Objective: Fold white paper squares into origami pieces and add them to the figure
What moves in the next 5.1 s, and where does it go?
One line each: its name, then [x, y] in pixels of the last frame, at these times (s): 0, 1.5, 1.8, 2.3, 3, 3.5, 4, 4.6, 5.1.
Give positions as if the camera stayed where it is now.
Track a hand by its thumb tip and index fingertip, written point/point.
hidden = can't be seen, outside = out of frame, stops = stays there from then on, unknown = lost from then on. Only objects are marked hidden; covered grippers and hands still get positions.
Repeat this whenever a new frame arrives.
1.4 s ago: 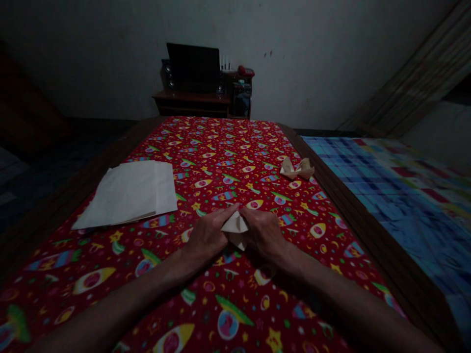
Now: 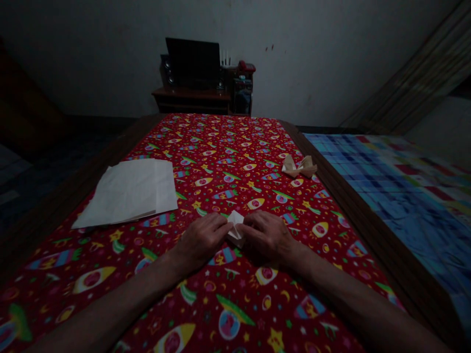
folded white origami paper: [235, 225] [236, 228] [236, 229] [239, 232] [237, 230] [235, 230] [232, 231] [232, 236] [234, 235]
left hand: [230, 233]/[233, 229] [230, 229]/[232, 234] [231, 231]/[231, 236] [232, 231]/[236, 227] [233, 244]/[244, 225] [234, 243]/[240, 218] [225, 241]/[232, 236] [222, 233]/[219, 238] [220, 227]/[217, 234]
right hand: [244, 234]/[239, 229] [244, 240]/[238, 238] [245, 248]/[238, 245] [247, 248]/[247, 245] [246, 246]/[241, 239] [242, 240]/[237, 235] [240, 239]/[236, 236] [246, 236]/[246, 239] [248, 229]/[255, 237]

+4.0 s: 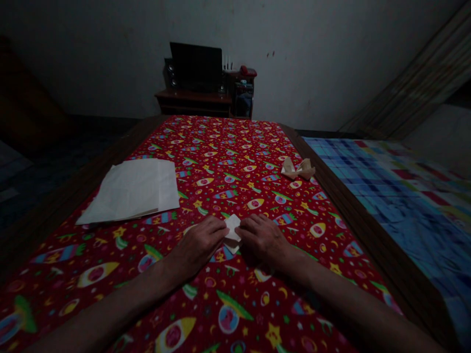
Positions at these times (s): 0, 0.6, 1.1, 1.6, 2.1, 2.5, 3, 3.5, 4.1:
left hand: [225, 240]/[232, 235] [222, 231]/[219, 237] [220, 226]/[218, 233] [221, 226]/[218, 228] [221, 226]/[217, 231] [221, 231]/[216, 236] [220, 228]/[216, 234] [223, 231]/[224, 231] [225, 236]/[224, 239]
right hand: [240, 237]/[236, 235] [246, 235]/[246, 238] [247, 228]/[254, 236] [248, 229]/[253, 235] [252, 233]/[253, 238] [252, 234]/[253, 239] [255, 234]/[254, 239] [254, 233]/[253, 238] [245, 236]/[235, 227]

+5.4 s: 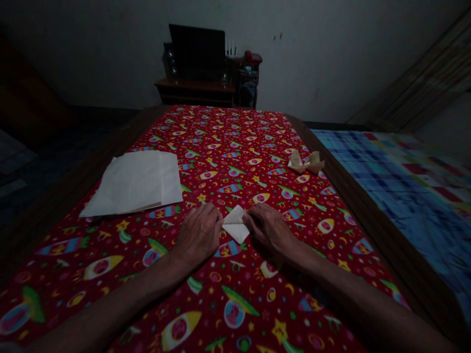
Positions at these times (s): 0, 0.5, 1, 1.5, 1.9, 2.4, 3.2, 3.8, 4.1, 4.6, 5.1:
left hand: [220, 219]/[219, 224] [234, 229]/[242, 215] [236, 240]/[243, 221] [232, 238]/[241, 222] [228, 239]/[239, 222] [215, 238]/[224, 221] [235, 211]/[235, 224] [234, 216]/[237, 201] [231, 218]/[234, 210] [232, 245]/[239, 240] [240, 245]/[237, 224]
right hand: [246, 217]/[250, 225] [246, 217]/[251, 224] [252, 216]/[255, 219] [258, 218]/[261, 222] [247, 248]/[238, 222] [258, 245]/[247, 225] [234, 229]/[240, 229] [245, 210]/[240, 212] [249, 223]/[245, 223] [252, 221]/[246, 222] [250, 234]/[241, 225]

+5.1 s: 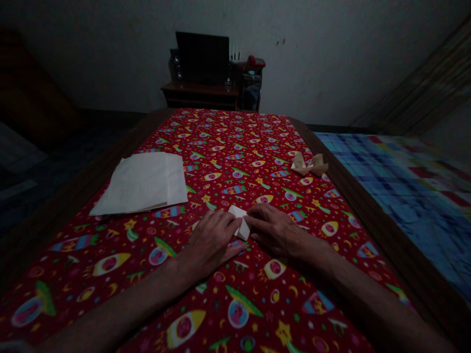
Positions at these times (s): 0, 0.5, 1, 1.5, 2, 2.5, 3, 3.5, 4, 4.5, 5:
folded white origami paper: [239, 222] [239, 220] [238, 222] [239, 219] [238, 220] [243, 220] [239, 220] [236, 220] [235, 220] [234, 219] [237, 211]
left hand: [244, 245]/[241, 225] [235, 232]/[239, 225] [227, 228]/[230, 230] [227, 219]/[223, 225] [225, 218]/[222, 221] [240, 247]/[250, 223] [231, 248]/[238, 225] [220, 245]/[224, 223] [226, 230]/[230, 220] [228, 227]/[227, 222] [240, 215]/[245, 207]
right hand: [253, 235]/[245, 226] [250, 227]/[242, 222] [250, 231]/[250, 232] [250, 224]/[257, 233] [250, 225]/[255, 231] [251, 222]/[254, 229] [254, 255]/[245, 228] [253, 250]/[246, 228] [248, 246]/[239, 228] [246, 228]/[239, 230] [245, 226]/[235, 210]

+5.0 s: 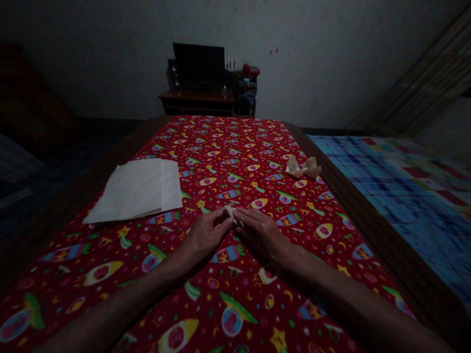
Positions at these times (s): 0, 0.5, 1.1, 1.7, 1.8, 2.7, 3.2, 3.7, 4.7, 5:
folded white origami paper: [231, 216] [235, 218] [234, 229] [232, 234] stops
left hand: [234, 219]/[240, 211] [231, 222]/[238, 209] [222, 233]/[239, 213] [223, 236]/[230, 236] [226, 238]/[230, 239] [233, 230]/[239, 217] [235, 230]/[233, 221] [221, 230]/[231, 223] [207, 262]/[241, 243] [215, 271]/[245, 256]
right hand: [239, 230]/[229, 214] [243, 224]/[233, 213] [243, 232]/[234, 223] [244, 234]/[243, 235] [244, 236]/[241, 235] [242, 230]/[241, 238] [244, 234]/[242, 240] [242, 232]/[242, 238] [247, 249]/[240, 240] [248, 245]/[242, 242]

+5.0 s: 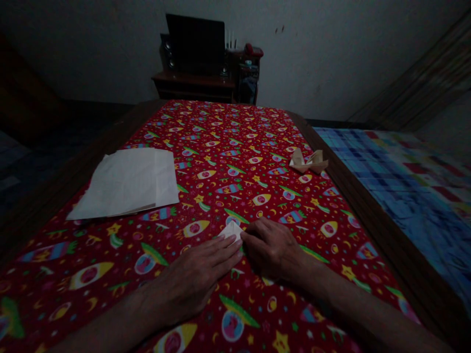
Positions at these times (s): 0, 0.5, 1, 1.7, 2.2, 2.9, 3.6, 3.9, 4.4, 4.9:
left hand: [214, 271]/[247, 256] [212, 259]/[238, 244] [217, 266]/[236, 257] [220, 255]/[237, 236] [227, 228]/[232, 216] [232, 224]/[234, 225] [235, 222]/[237, 224] [228, 219]/[232, 221] [218, 238]/[227, 237] [230, 244]/[225, 246]
right hand: [249, 244]/[243, 241] [248, 245]/[239, 241] [248, 254]/[239, 249] [241, 241]/[236, 231] [238, 245]/[240, 230] [247, 226]/[243, 230] [247, 228]/[243, 228] [249, 223]/[245, 224] [256, 236]/[254, 236] [260, 237]/[257, 240]

